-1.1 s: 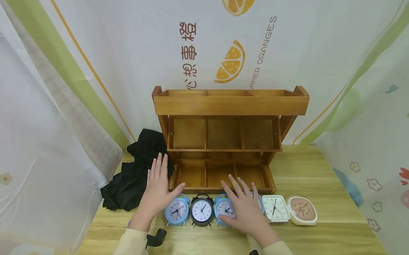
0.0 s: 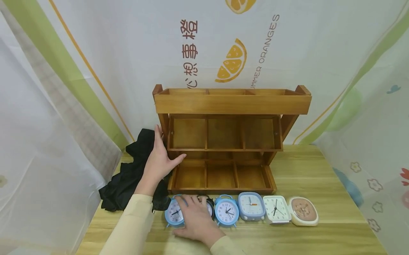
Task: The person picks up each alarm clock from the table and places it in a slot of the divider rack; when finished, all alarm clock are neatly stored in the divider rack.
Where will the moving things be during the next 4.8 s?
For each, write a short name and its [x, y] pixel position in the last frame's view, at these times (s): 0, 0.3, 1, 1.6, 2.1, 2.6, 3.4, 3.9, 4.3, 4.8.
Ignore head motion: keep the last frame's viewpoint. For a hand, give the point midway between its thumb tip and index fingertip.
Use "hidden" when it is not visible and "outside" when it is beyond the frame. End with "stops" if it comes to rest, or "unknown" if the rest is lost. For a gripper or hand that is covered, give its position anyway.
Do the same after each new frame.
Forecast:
round blue twin-bell alarm clock: [176, 212] [176, 212] [176, 212] [176, 211] [188, 192] [191, 182] [190, 174] stops
right hand: [172, 215] [173, 214] [173, 213] [172, 214] [185, 194] [188, 183] [188, 175] stops

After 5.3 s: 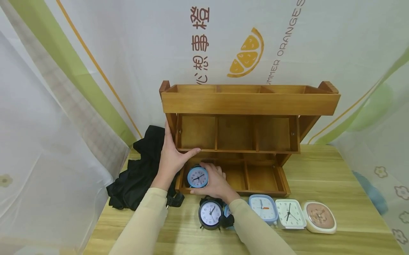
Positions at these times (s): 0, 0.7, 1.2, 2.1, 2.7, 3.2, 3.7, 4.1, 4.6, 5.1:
round black twin-bell alarm clock: [211, 213] [211, 213] [211, 213] [211, 214] [211, 213] [212, 213] [209, 213] [211, 210] [217, 197] [224, 190]
right hand: [194, 178] [201, 190] [204, 203] [207, 216] [207, 216] [207, 216] [204, 215] [206, 212] [213, 199] [220, 192]

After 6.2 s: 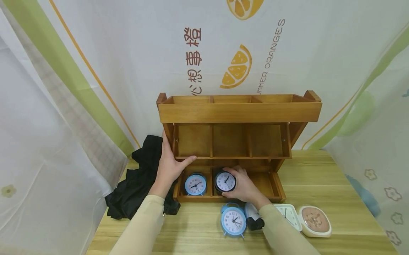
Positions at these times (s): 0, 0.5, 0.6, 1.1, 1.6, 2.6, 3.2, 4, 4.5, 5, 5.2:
round blue twin-bell alarm clock: [234, 221] [234, 221] [234, 221] [234, 221] [234, 221] [234, 221] [237, 227] [237, 224] [237, 224] [238, 218] [241, 211]
right hand: [223, 183] [224, 184] [224, 185] [224, 186] [224, 186] [220, 198] [222, 223] [226, 225] [225, 224] [229, 218] [231, 211]

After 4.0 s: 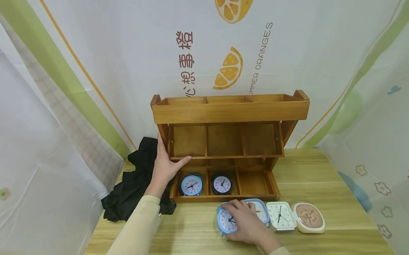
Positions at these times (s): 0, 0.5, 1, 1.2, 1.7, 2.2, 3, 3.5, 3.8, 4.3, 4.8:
round blue twin-bell alarm clock: [229, 220] [229, 219] [231, 214] [233, 206] [239, 197] [248, 188] [255, 180] stops
right hand: [222, 223] [221, 222] [224, 216] [227, 210] [234, 200] [242, 192] [250, 183] [250, 184] [250, 185] [251, 185] [253, 186]

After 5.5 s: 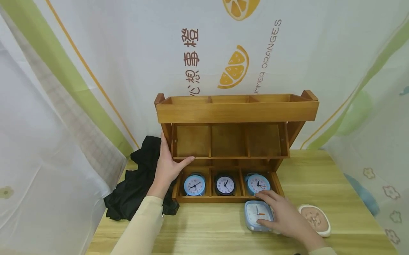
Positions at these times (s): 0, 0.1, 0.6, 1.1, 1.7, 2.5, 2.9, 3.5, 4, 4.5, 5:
square light-blue alarm clock: [259, 215] [259, 215] [258, 215] [254, 221] [248, 226] [236, 202] [230, 187] [223, 170] [208, 154] [198, 145] [191, 142]
right hand: [256, 209] [256, 212] [254, 216] [251, 223] [242, 229] [231, 204] [226, 189] [218, 172] [204, 155] [194, 146] [187, 141]

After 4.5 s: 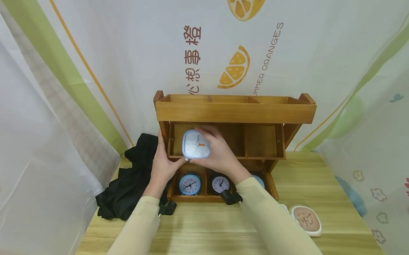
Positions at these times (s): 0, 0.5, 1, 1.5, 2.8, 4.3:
square light-blue alarm clock: [197, 145] [190, 141] stops
right hand: [192, 145] [185, 140] [182, 140] [183, 140] [220, 176] [272, 219]

